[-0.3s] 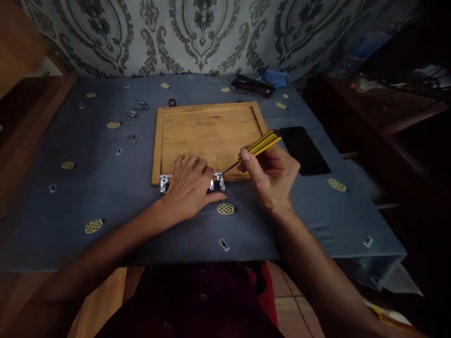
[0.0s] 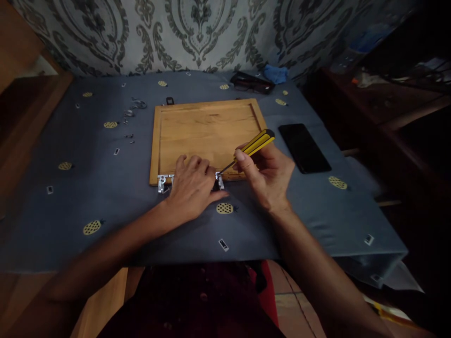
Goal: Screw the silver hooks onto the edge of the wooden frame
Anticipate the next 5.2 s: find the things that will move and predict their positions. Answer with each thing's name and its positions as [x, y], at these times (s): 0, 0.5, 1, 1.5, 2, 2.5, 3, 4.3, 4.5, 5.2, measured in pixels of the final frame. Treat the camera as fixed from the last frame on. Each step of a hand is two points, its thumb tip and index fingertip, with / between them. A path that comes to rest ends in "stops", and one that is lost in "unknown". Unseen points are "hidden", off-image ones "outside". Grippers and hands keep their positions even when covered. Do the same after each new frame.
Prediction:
yellow and black screwdriver: [252, 147] [248, 148] [248, 149] [248, 148] [243, 148] [237, 154] [236, 154] [231, 153] [232, 152] [260, 147]
right hand: [234, 151]/[236, 156] [230, 154]/[233, 158] [225, 155]/[236, 163] [226, 154]/[234, 161] [255, 122]/[229, 135] [241, 103]/[245, 153] [225, 119]/[244, 161] [223, 107]/[228, 152] [232, 99]/[233, 149] [282, 92]/[261, 145]

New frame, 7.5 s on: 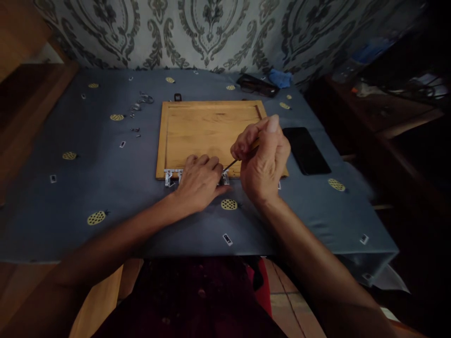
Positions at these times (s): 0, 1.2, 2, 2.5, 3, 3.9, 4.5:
yellow and black screwdriver: [252, 147] [281, 148] [260, 144] [256, 144] [257, 144] [272, 147] [294, 141]
right hand: [284, 111]/[251, 147] [347, 110]/[278, 155] [264, 119]/[255, 147] [300, 92]/[253, 152] [302, 94]/[254, 150] [313, 95]/[272, 151] [323, 95]/[293, 143]

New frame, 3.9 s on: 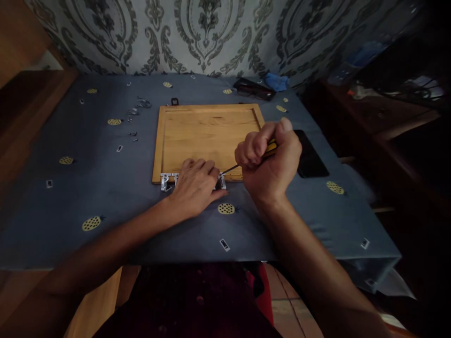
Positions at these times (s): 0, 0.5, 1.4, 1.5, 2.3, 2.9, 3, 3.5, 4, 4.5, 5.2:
yellow and black screwdriver: [264, 151] [287, 145] [283, 145] [278, 148] [283, 137] [285, 135] [284, 135] [288, 144] [319, 222] [289, 228] [260, 187]
silver hook: [133, 112] [133, 112] [133, 112] [133, 112] [133, 112] [130, 107] [129, 106] [174, 117] [252, 193] [250, 206] [235, 182]
right hand: [301, 100]/[266, 155] [314, 100]/[286, 147] [315, 99]/[282, 140] [303, 107]/[269, 145] [308, 98]/[276, 136] [305, 99]/[279, 134] [306, 97]/[279, 134] [293, 105]/[276, 135] [262, 208]/[259, 212] [248, 218]/[249, 216] [231, 183]/[237, 187]

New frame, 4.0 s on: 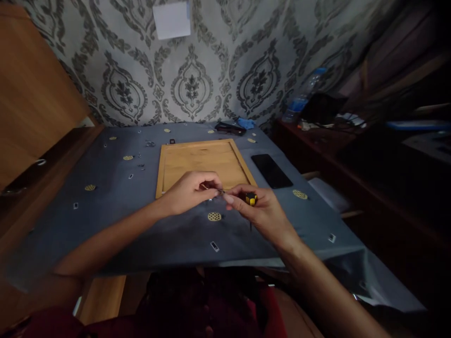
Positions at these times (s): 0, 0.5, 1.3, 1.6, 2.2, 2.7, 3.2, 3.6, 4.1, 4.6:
yellow and black screwdriver: [252, 201] [249, 216] [236, 196] [234, 198] [235, 199] [243, 197] [237, 205] [236, 210] stops
silver hook: [219, 192] [224, 204] [218, 193] stops
left hand: [219, 191]/[220, 194] [207, 196]/[210, 188] [212, 200]/[209, 191] [217, 202]/[213, 192] [220, 200]/[213, 192] [220, 201]/[215, 192] [220, 202]/[216, 192] [220, 205]/[214, 189] [221, 206]/[213, 191] [221, 202]/[216, 192]
right hand: [220, 195]/[225, 203] [222, 211]/[225, 213] [214, 194]/[221, 198] [215, 195]/[221, 201] [217, 194]/[220, 200] [226, 191]/[226, 201] [231, 203]/[217, 192] stops

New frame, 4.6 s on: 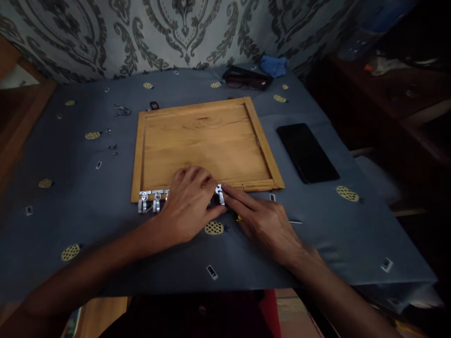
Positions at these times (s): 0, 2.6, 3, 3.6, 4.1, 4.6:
yellow and black screwdriver: [242, 218] hidden [285, 172] [278, 179] [259, 200] [241, 197]
left hand: [223, 206]/[216, 189] [228, 208]/[217, 189] [227, 208]/[216, 189] [226, 209]/[215, 190] [207, 242]/[207, 229] [138, 269]/[144, 263]

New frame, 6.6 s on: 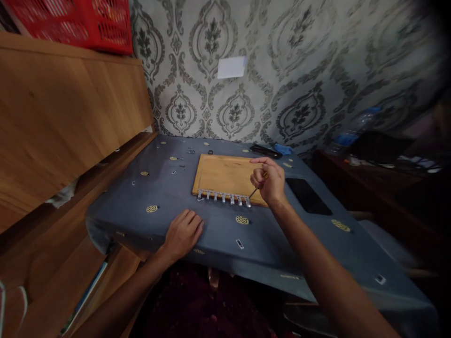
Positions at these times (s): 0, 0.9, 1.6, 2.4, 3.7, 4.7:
yellow and black screwdriver: [262, 177] [268, 175] [272, 178] [275, 178] [280, 177] [281, 178]
left hand: [201, 221]/[201, 226] [183, 156]/[180, 153] [182, 160]/[179, 157] [181, 160]/[178, 157] [249, 194]/[250, 198] unknown
right hand: [260, 164]/[254, 162] [264, 163]/[257, 162] [269, 166]/[262, 164] [272, 166]/[266, 165] [277, 164]/[269, 165] [277, 165]/[270, 165]

